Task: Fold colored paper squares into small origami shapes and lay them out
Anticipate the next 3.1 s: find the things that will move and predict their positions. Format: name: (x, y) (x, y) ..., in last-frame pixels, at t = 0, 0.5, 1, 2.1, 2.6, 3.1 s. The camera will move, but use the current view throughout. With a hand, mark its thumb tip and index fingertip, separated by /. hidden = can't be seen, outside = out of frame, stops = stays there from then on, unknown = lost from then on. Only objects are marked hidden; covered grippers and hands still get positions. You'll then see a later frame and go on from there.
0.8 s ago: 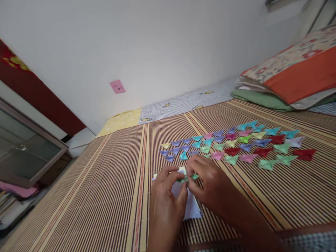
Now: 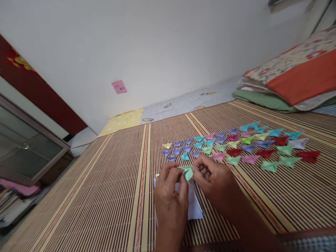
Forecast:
light green origami piece: (187, 173) (187, 173) (188, 174) (184, 178) (186, 175) (241, 161)
left hand: (180, 175)/(188, 176) (180, 175)/(188, 175) (182, 175)/(189, 175) (181, 177)/(188, 178) (177, 173)/(174, 163) (168, 168)/(166, 165)
right hand: (194, 168)/(196, 174) (192, 165)/(194, 173) (191, 170)/(193, 176) (188, 174)/(187, 182) (190, 173)/(190, 180) (248, 157)/(247, 162)

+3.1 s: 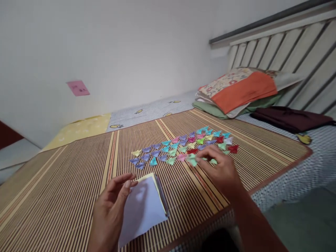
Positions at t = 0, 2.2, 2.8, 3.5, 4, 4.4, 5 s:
light green origami piece: (193, 162) (202, 166) stops
lavender paper square: (140, 209) (140, 209) (140, 209) (137, 217) outside hidden hidden
left hand: (132, 179)/(131, 176) (144, 191)/(145, 189) unknown

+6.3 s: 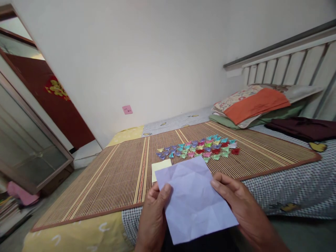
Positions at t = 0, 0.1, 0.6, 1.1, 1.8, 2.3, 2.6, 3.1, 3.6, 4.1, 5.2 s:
lavender paper square: (194, 200) (196, 199) (186, 190) (180, 177) (176, 175) (182, 180) (192, 185) (186, 203) (186, 188) (177, 187) (184, 189)
left hand: (171, 184)/(173, 182) (172, 184)/(174, 183) (171, 180)/(171, 181) (167, 174)/(164, 185) (168, 180)/(162, 175) (175, 182)/(172, 182) (162, 182)/(164, 183) (179, 189)/(190, 185) (173, 185)/(175, 184) (168, 183)/(169, 189) (180, 189)/(181, 191)
right hand: (210, 180)/(216, 192) (209, 179)/(216, 191) (201, 160)/(192, 171) (192, 171)/(195, 176) (189, 176)/(195, 183) (191, 180)/(191, 181) (201, 175)/(205, 187) (194, 178)/(193, 187) (196, 179)/(200, 188) (184, 192)/(185, 195) (191, 184)/(189, 182)

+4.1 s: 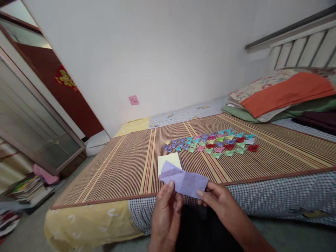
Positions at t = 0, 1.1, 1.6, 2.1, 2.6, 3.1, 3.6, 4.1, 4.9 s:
lavender paper square: (184, 182) (193, 185) (187, 188) (182, 185) (181, 179) (181, 178) (184, 178) (182, 187) (184, 186)
left hand: (176, 180)/(176, 186) (190, 188)/(191, 190) (178, 182)/(173, 176) (180, 182)/(180, 178) (181, 184)/(181, 183) (184, 185)/(181, 185) (183, 186)/(186, 182) (172, 189)/(178, 179) (186, 188)/(191, 187)
right hand: (194, 191)/(194, 193) (202, 183)/(200, 181) (208, 190)/(203, 194) (200, 193)/(189, 191) (198, 186)/(200, 193) (197, 185)/(202, 187) (200, 182)/(196, 166) (196, 194)/(195, 201) (196, 189)/(199, 198)

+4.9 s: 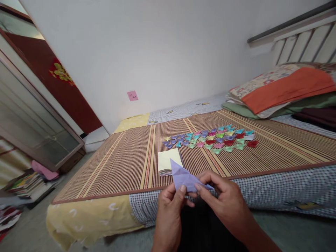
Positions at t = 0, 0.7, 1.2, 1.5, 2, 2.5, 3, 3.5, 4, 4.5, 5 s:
lavender paper square: (185, 180) (184, 184) (194, 194) (196, 194) (196, 194) (193, 188) (183, 179) (188, 186) (193, 190) (201, 196) (196, 190)
left hand: (187, 182)/(192, 181) (181, 179)/(186, 189) (187, 186)/(195, 200) (188, 186)/(197, 201) (187, 187)/(196, 203) (185, 180)/(180, 169) (189, 182)/(187, 171) (182, 184)/(185, 176) (183, 191)/(190, 184) (193, 187)/(197, 198) (195, 187)/(191, 181)
right hand: (197, 183)/(199, 192) (199, 179)/(198, 178) (193, 176)/(192, 182) (193, 176)/(193, 181) (192, 178)/(194, 181) (195, 178)/(195, 187) (193, 184)/(186, 188) (203, 180)/(192, 179) (195, 177)/(195, 182) (194, 177)/(196, 186) (190, 174)/(194, 183)

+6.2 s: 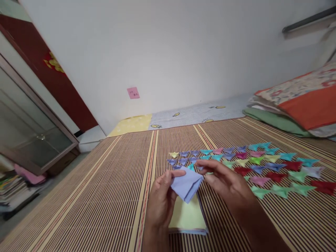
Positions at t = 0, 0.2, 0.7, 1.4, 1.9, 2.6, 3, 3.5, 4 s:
lavender paper square: (187, 183) (192, 197) outside hidden hidden hidden hidden hidden hidden
left hand: (172, 171)/(183, 173) (175, 178)/(188, 183) outside/(212, 239) unknown
right hand: (204, 172)/(196, 164) (204, 196)/(195, 189) (233, 249)/outside unknown

